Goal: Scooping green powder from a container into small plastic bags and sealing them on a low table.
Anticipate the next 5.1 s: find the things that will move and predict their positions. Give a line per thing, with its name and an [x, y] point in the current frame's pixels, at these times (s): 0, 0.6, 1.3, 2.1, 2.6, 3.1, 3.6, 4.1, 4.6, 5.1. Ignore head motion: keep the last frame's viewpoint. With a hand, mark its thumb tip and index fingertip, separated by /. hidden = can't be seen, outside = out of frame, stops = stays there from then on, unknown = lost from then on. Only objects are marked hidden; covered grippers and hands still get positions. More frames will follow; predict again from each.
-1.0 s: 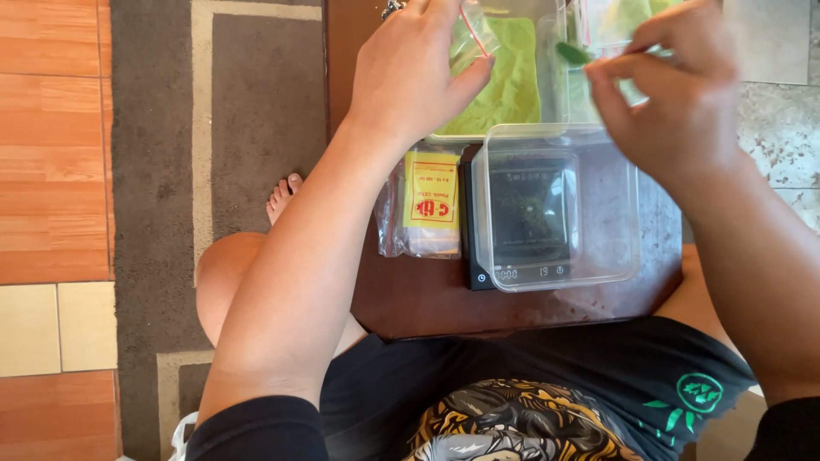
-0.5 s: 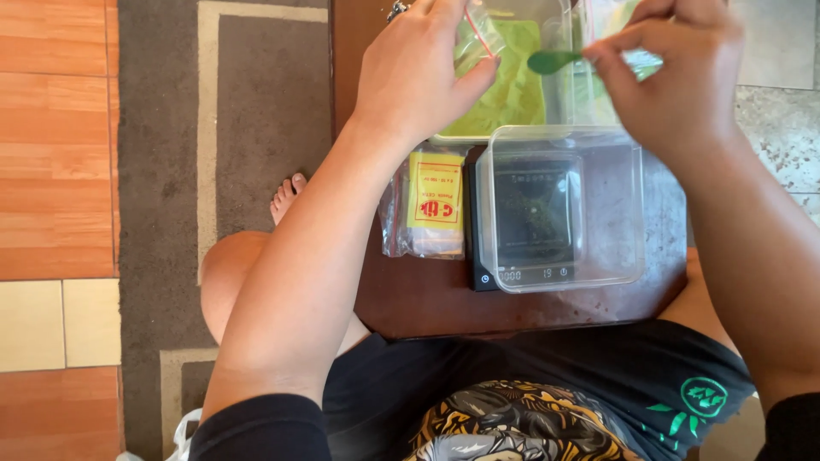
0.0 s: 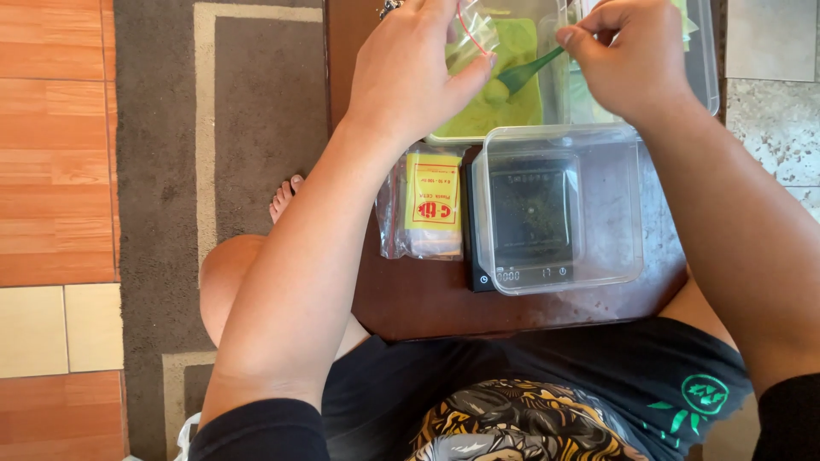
green plastic spoon: [530, 68] [559, 25] [547, 19] [547, 40] [546, 69] stops
small clear zip bag with red seal: [470, 36] [472, 54] [473, 49] [472, 38] [500, 43] [534, 34] [593, 105] [578, 111] [581, 107] [558, 123]
left hand: [479, 58]/[456, 17] [474, 76]/[470, 12] [484, 67]/[478, 14] [488, 53]/[467, 24] [536, 64]/[510, 18] [525, 106]/[513, 2] [551, 145]/[585, 65] [557, 148]/[565, 82] [553, 142]/[567, 76] [552, 126]/[560, 98]
right hand: [567, 34]/[575, 43] [628, 6]/outside outside/[652, 1] [592, 16]/[606, 1] [533, 92]/[544, 41] [550, 94]/[542, 38] [578, 161]/[590, 111] [577, 164]/[586, 115] [577, 158]/[583, 111] [573, 170]/[576, 102]

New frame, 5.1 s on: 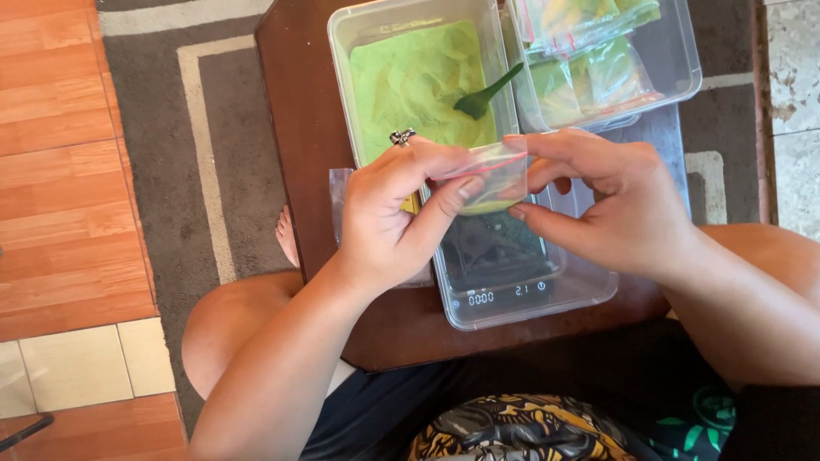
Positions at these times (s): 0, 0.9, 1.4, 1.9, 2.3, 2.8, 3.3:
small clear zip bag with red seal: [489, 179] [513, 207] [514, 214] [508, 216] [515, 201] [516, 209] [501, 213]
left hand: [476, 190]/[473, 165] [495, 216]/[505, 200] [497, 221]/[495, 212] [494, 215]/[498, 207] [477, 205]/[482, 200] [504, 221]/[499, 194] [476, 225]/[473, 213]
right hand: [525, 216]/[511, 147] [515, 221]/[525, 208] [519, 225]/[526, 218] [518, 224]/[524, 215] [546, 212]/[551, 201] [534, 217]/[536, 210] [529, 222]/[528, 215]

